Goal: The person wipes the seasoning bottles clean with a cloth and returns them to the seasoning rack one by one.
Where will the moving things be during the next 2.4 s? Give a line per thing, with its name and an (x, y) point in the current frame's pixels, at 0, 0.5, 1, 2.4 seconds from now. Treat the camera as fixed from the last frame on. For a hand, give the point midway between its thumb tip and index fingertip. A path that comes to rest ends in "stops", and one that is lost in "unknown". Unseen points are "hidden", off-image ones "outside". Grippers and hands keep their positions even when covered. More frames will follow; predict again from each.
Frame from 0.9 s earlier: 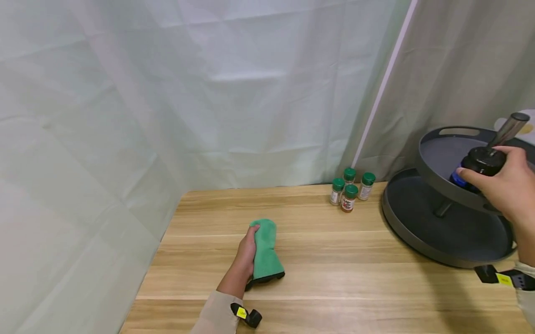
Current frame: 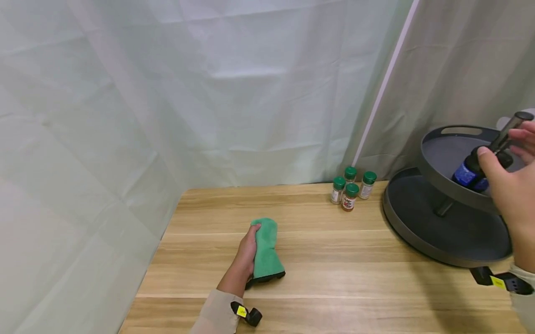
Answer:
right hand: (497, 134) (458, 145) (411, 167) (343, 192)

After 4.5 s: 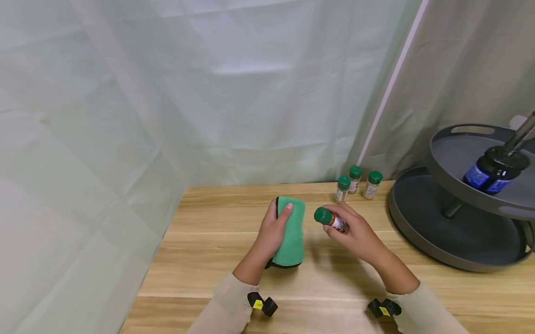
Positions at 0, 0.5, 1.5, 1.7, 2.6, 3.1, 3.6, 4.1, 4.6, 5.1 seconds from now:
green cloth with black trim: (291, 233) (294, 237) (299, 245) (298, 244) (294, 242) (296, 244) (296, 244) (296, 246) (290, 243) (295, 244)
red seasoning bottle with green cap: (331, 220) (324, 228) (324, 233) (324, 234) (325, 229) (325, 229) (325, 232) (322, 237) (320, 237) (323, 228)
left hand: (282, 204) (288, 208) (296, 215) (295, 214) (293, 213) (294, 215) (296, 216) (296, 218) (291, 215) (291, 211)
right hand: (314, 219) (307, 228) (306, 233) (306, 235) (306, 228) (306, 227) (304, 230) (304, 237) (302, 236) (307, 225)

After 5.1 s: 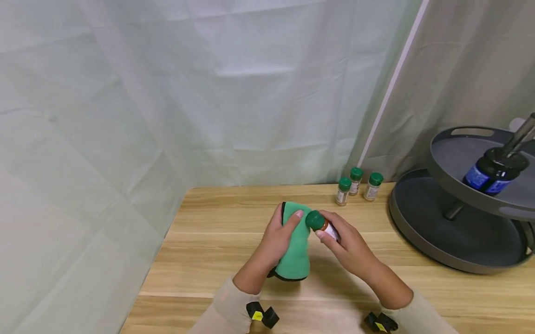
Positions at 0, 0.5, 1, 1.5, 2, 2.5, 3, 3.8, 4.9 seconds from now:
green cloth with black trim: (296, 243) (302, 246) (305, 249) (307, 252) (317, 262) (317, 263) (309, 252) (318, 262) (312, 256)
red seasoning bottle with green cap: (324, 227) (323, 236) (324, 238) (327, 236) (338, 227) (337, 225) (326, 231) (338, 220) (331, 227)
left hand: (292, 211) (295, 212) (299, 214) (304, 219) (317, 232) (315, 231) (300, 219) (314, 229) (306, 223)
right hand: (307, 225) (310, 226) (313, 225) (317, 222) (330, 212) (330, 212) (315, 218) (332, 209) (320, 216)

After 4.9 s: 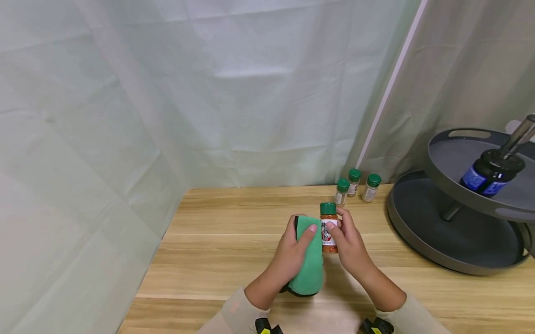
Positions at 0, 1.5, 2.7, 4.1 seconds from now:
green cloth with black trim: (310, 257) (307, 253) (303, 248) (307, 252)
left hand: (305, 224) (301, 221) (294, 217) (299, 220)

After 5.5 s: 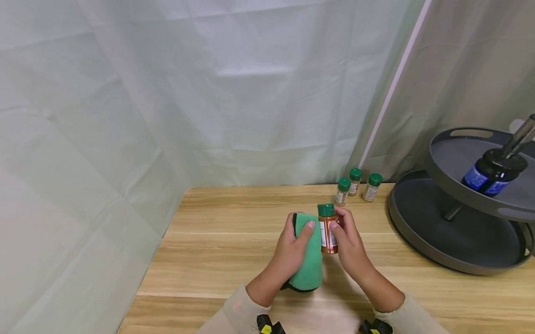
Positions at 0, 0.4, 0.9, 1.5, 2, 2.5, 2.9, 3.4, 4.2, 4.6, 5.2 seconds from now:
red seasoning bottle with green cap: (328, 229) (324, 234) (335, 227) (325, 230) (327, 231) (332, 226) (325, 230) (326, 230) (330, 229) (323, 230) (335, 216)
right hand: (322, 215) (313, 221) (327, 214) (318, 218) (317, 218) (328, 212) (317, 218) (315, 220) (321, 215) (309, 222) (325, 210)

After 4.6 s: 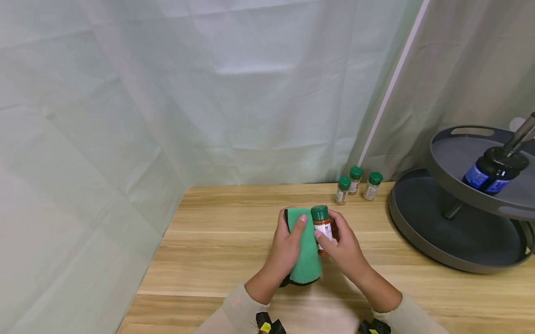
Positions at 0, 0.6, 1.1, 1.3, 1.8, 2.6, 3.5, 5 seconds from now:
green cloth with black trim: (305, 247) (311, 252) (310, 253) (310, 252) (307, 249) (312, 255) (308, 250) (306, 248)
red seasoning bottle with green cap: (323, 229) (335, 215) (342, 216) (339, 218) (339, 217) (342, 216) (338, 218) (337, 219)
left hand: (295, 214) (304, 220) (303, 220) (301, 218) (295, 215) (304, 221) (297, 216) (295, 215)
right hand: (309, 221) (325, 209) (328, 210) (326, 213) (324, 214) (328, 212) (324, 215) (322, 216)

